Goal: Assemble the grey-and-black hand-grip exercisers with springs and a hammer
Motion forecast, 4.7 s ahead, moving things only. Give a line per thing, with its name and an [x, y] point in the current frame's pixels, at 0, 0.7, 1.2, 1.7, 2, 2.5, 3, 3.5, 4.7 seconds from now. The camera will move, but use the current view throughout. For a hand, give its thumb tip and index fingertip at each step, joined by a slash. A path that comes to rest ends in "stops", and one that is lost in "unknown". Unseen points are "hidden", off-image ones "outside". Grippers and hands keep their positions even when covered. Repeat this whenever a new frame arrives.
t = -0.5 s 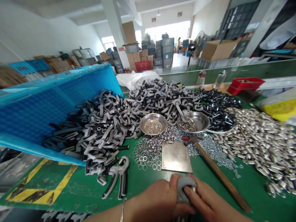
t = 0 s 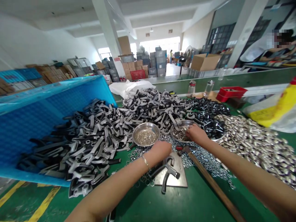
wooden-handled claw hammer: [209, 179] [209, 179] [209, 179] [204, 173] [202, 170] [197, 164] [189, 171] [224, 192] [214, 178]
small red-handled screwdriver: [179, 149] [179, 149] [179, 149] [179, 149] [179, 149] [179, 149] [179, 149] [179, 149] [175, 153]
left hand: [173, 151]/[169, 150] [177, 132]/[178, 134] [176, 133]/[178, 131] [162, 156]/[161, 152] [165, 161]/[164, 157] [169, 165]/[171, 166] [169, 176]/[161, 156] [164, 168]/[161, 156] [168, 175]/[163, 165]
right hand: [186, 135]/[188, 137] [182, 138]/[181, 139] [173, 155]/[174, 158] [174, 156]/[175, 158] [174, 158]/[173, 159] [198, 170]/[194, 163] [192, 177]/[181, 166] [198, 162]/[195, 156] [169, 153]/[171, 155]

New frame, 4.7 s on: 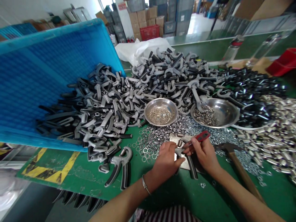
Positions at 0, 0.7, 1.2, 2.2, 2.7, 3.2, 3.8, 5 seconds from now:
small red-handled screwdriver: [198, 139] [196, 126] [195, 128] [194, 132] stops
left hand: [184, 160]/[180, 149] [186, 162]/[181, 149] [156, 116]/[156, 117] [183, 151]/[181, 151] [178, 160]/[184, 152] [180, 160]/[184, 150] [179, 147]/[181, 142] [183, 148]/[180, 143]
right hand: [191, 139]/[193, 141] [191, 128]/[192, 133] [164, 118]/[166, 117] [193, 148]/[192, 151] [186, 152]/[185, 153] [195, 163]/[183, 153] unknown

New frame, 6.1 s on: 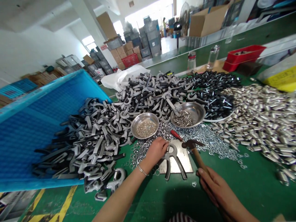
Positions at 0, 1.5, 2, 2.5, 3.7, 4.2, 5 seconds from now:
grey-and-black hand gripper: [174, 159] [175, 161] [162, 171] [114, 190] stops
wooden-handled claw hammer: [205, 170] [187, 152] [194, 158] [202, 164] [238, 177] stops
silver coil spring: hidden hidden hidden hidden [200, 163] [181, 171] [177, 168]
left hand: [168, 144]/[169, 146] [166, 160]/[162, 157] [150, 170]/[148, 165] [111, 172]/[113, 164] [186, 139]/[186, 138] [179, 172]/[179, 169] [114, 141]/[118, 141]
right hand: [198, 169]/[202, 179] [185, 153]/[191, 160] unknown

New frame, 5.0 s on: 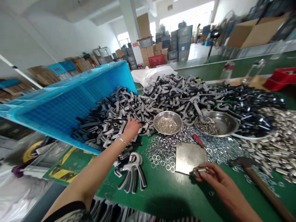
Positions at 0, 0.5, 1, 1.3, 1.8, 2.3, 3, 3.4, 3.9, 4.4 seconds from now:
silver coil spring: [202, 170] [204, 167] [208, 176] [199, 173] [185, 149] [191, 158] [187, 154] [191, 151] [186, 152] [186, 164]
grey-and-black slotted gripper handle: hidden [178, 156] [206, 194] [198, 194] [188, 156] [195, 168] [193, 164] [199, 166] [192, 168] [192, 180]
black-knobbed adjustment screw: hidden hidden hidden hidden hidden hidden hidden hidden [211, 167] [202, 184]
left hand: [138, 128]/[141, 129] [179, 158]/[179, 149] [210, 201]/[207, 183] [202, 179]/[202, 185] [192, 149]/[193, 153] [198, 160]/[198, 162] [193, 155]/[193, 157] [200, 153]/[199, 158] [193, 154]/[194, 159] [194, 169]/[194, 172]
right hand: [202, 171]/[199, 168] [206, 166]/[204, 164] [206, 176]/[203, 175] [217, 164]/[215, 166] [227, 154]/[226, 157] [206, 166]/[203, 172] [211, 174]/[203, 162] [255, 132]/[257, 131] [216, 176]/[213, 172] [204, 193]/[200, 183]

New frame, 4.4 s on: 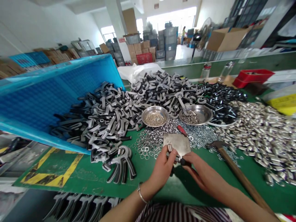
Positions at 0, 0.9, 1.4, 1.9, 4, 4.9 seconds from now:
wooden-handled claw hammer: [240, 176] [240, 176] [240, 176] [240, 176] hidden [207, 145]
silver coil spring: [170, 148] [160, 164] [165, 161] [175, 170] [181, 139] [179, 138]
grey-and-black slotted gripper handle: [174, 160] [167, 174] [170, 172] [175, 176] [172, 142] [172, 143]
black-knobbed adjustment screw: [182, 162] [173, 171] [176, 170] [180, 174] [176, 148] [175, 149]
left hand: [175, 150]/[176, 154] [167, 165]/[168, 168] [171, 164]/[173, 166] [178, 167]/[179, 168] [174, 138]/[174, 139] [179, 151]/[171, 130]
right hand: [183, 168]/[181, 162] [173, 171]/[174, 187] [175, 175]/[177, 183] [181, 166]/[181, 177] unknown

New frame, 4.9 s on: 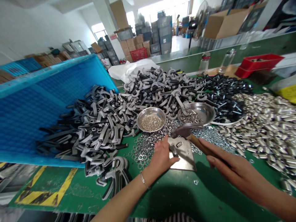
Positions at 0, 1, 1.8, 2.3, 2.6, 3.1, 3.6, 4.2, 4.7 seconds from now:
wooden-handled claw hammer: [212, 154] hidden [217, 164] stops
silver coil spring: [179, 144] hidden [191, 175] [185, 171] [184, 175] [195, 192] [179, 145] stops
grey-and-black slotted gripper handle: [172, 149] [172, 154] [189, 188] [190, 200] [190, 204] [193, 207] [179, 162] [177, 158] [177, 158]
black-knobbed adjustment screw: [176, 155] [179, 160] hidden hidden hidden hidden [188, 158] stops
grey-and-black hooked gripper handle: hidden hidden [164, 200] [172, 195] [175, 198] [181, 200] [167, 159] [170, 148] [170, 148]
left hand: [180, 159]/[169, 136] [130, 108]/[133, 108] [160, 195]/[160, 174] [173, 178]/[176, 180] [179, 180]/[180, 183] outside/[183, 184] [183, 154]/[177, 148] [188, 117]/[187, 119] [188, 115]/[188, 116]

